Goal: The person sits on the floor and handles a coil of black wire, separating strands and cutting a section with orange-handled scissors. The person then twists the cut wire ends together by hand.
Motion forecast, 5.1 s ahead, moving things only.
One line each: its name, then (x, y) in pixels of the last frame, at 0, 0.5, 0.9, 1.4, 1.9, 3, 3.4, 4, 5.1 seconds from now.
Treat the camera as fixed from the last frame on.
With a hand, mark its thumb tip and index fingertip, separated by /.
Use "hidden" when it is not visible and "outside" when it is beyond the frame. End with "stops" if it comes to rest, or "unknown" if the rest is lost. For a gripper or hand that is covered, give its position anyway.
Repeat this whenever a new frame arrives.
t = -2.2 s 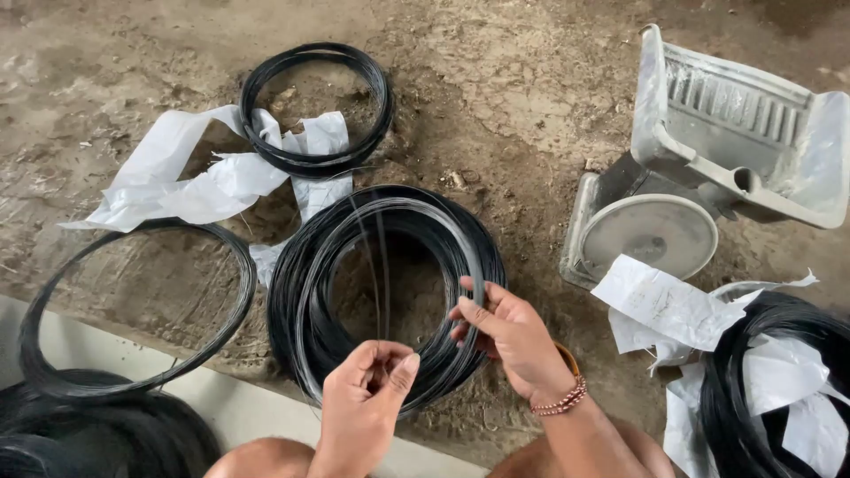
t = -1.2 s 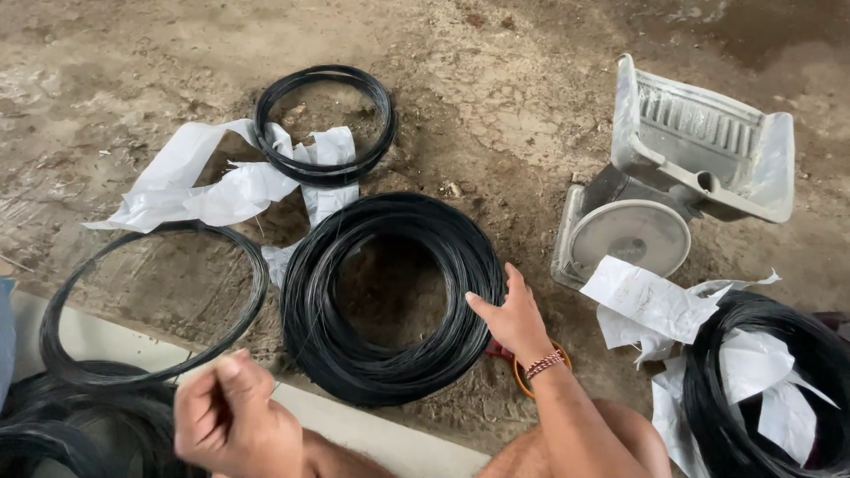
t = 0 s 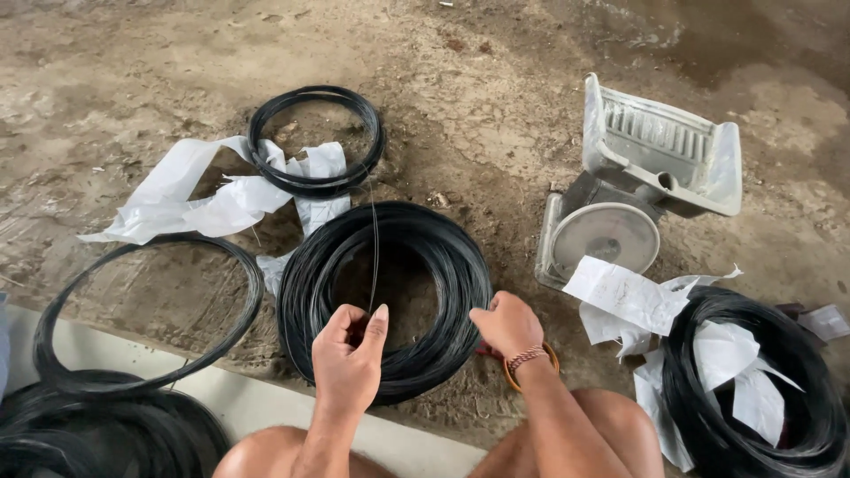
bundle of thin black wire loops: (385, 295) (379, 281) (381, 270) (380, 271) (375, 268) (383, 264) stops
left hand: (381, 314)/(377, 337) (417, 346)/(415, 340) (386, 337)/(385, 340) (369, 330)/(376, 342) (388, 334)/(400, 334) (393, 329)/(394, 331) (409, 337)/(408, 344) (406, 334)/(401, 345) (400, 335)/(400, 340)
right hand: (480, 315)/(494, 325) (434, 308)/(424, 279) (433, 301)/(424, 282) (432, 306)/(425, 292) (427, 310)/(419, 290) (428, 309)/(417, 280) (428, 318)/(418, 286) stops

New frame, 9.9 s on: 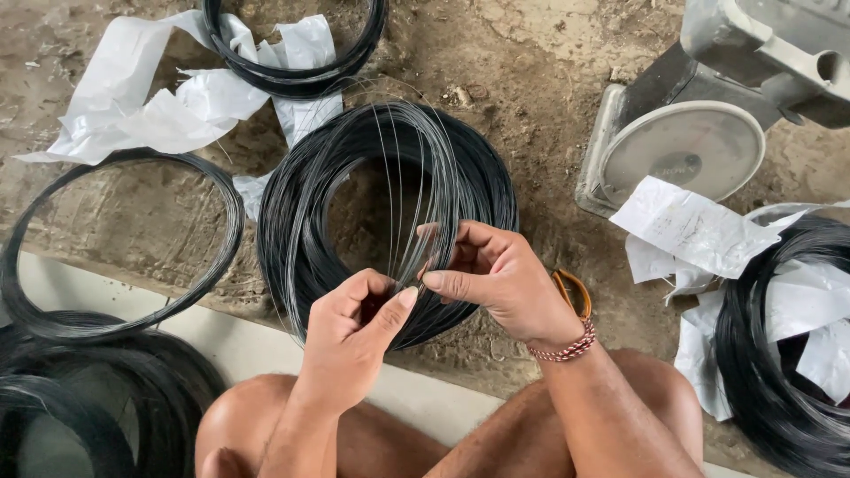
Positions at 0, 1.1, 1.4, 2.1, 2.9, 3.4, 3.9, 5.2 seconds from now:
left hand: (408, 299)/(404, 311) (408, 300)/(405, 307) (399, 295)/(395, 300) (405, 301)/(399, 310) (413, 305)/(408, 316) (405, 300)/(408, 305) (398, 295)/(402, 291) (409, 293)/(409, 292)

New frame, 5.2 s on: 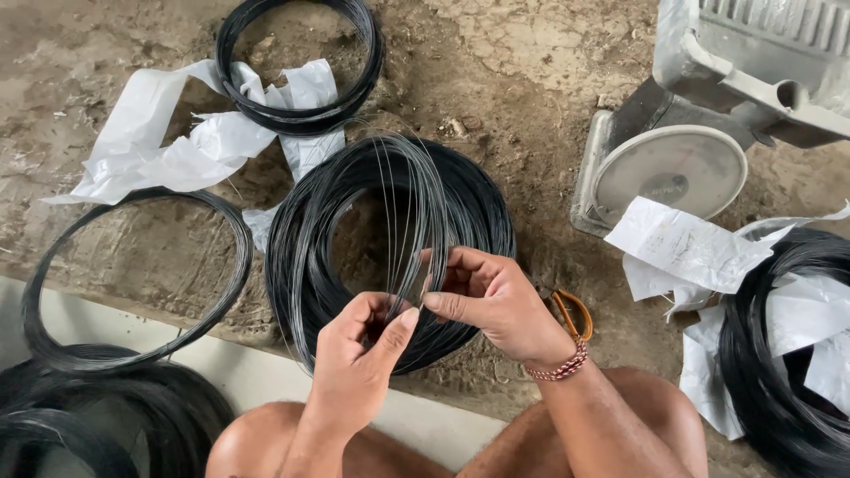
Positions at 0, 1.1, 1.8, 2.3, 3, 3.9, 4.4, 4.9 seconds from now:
left hand: (411, 319)/(411, 318) (407, 322)/(409, 322) (406, 319)/(403, 329) (420, 322)/(415, 328) (411, 320)/(410, 332) (411, 322)/(404, 337) (408, 322)/(402, 333) (407, 317)/(406, 310)
right hand: (433, 305)/(419, 263) (436, 304)/(421, 262) (435, 306)/(421, 262) (432, 307)/(420, 276) (432, 307)/(418, 273) (429, 302)/(427, 281) stops

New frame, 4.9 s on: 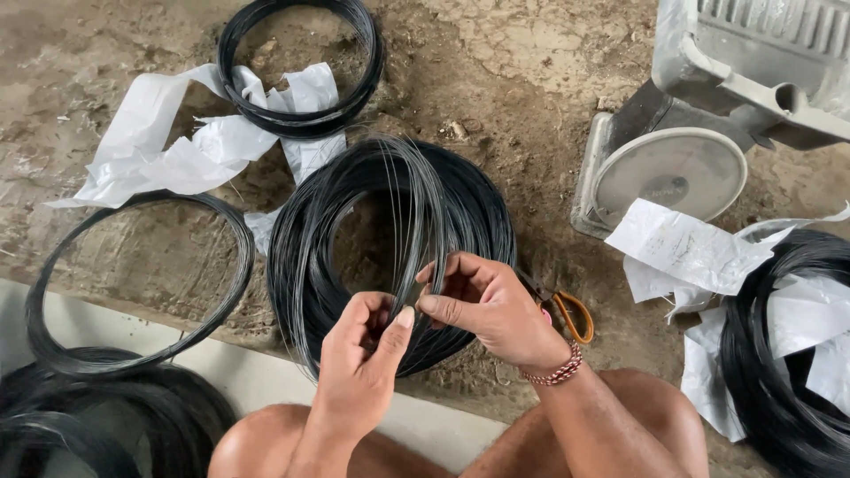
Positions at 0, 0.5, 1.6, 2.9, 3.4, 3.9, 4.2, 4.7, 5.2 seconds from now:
left hand: (406, 320)/(405, 313) (405, 317)/(401, 319) (408, 319)/(408, 322) (414, 327)/(407, 337) (426, 329)/(416, 332) (414, 327)/(405, 338) (406, 320)/(402, 325) (419, 330)/(415, 335) (402, 321)/(406, 317)
right hand: (430, 306)/(421, 286) (431, 304)/(423, 280) (431, 303)/(424, 278) (433, 312)/(446, 298) (433, 312)/(446, 298) (434, 313)/(447, 295) (434, 310)/(449, 297) (436, 316)/(450, 305) (433, 311)/(436, 289)

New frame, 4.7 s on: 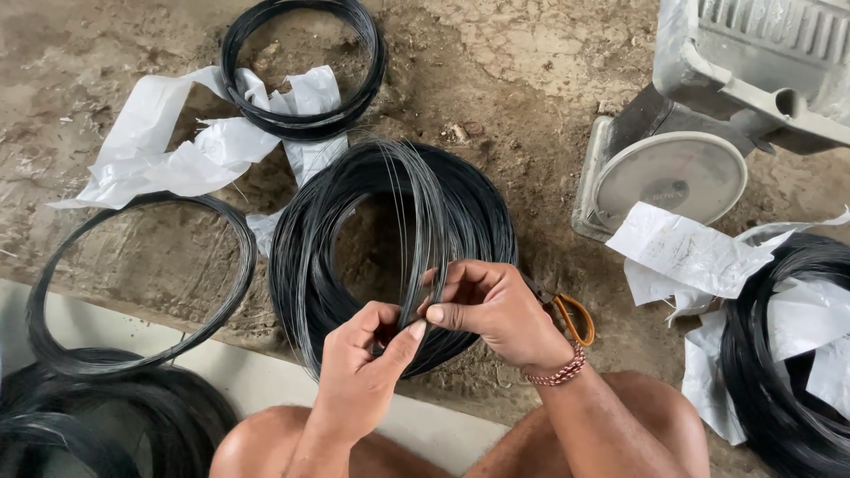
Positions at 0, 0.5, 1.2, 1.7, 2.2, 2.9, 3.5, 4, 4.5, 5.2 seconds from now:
bundle of thin black wire loops: (380, 244) (375, 241) (381, 243) (378, 242) (371, 239) (363, 252) (348, 242) (267, 236) (336, 228) (339, 244)
left hand: (419, 333)/(415, 337) (403, 323)/(407, 319) (422, 333)/(413, 335) (411, 327)/(406, 331) (405, 323)/(403, 322) (414, 328)/(407, 342) (382, 315)/(374, 330) (324, 285)/(322, 284) (362, 309)/(359, 310) (369, 328)/(369, 328)
right hand: (436, 318)/(450, 307) (434, 313)/(436, 291) (435, 316)/(452, 303) (434, 314)/(445, 293) (436, 309)/(447, 290) (427, 301)/(430, 306) (394, 290)/(390, 307) (322, 261)/(332, 278) (389, 267)/(392, 283) (391, 301)/(402, 313)

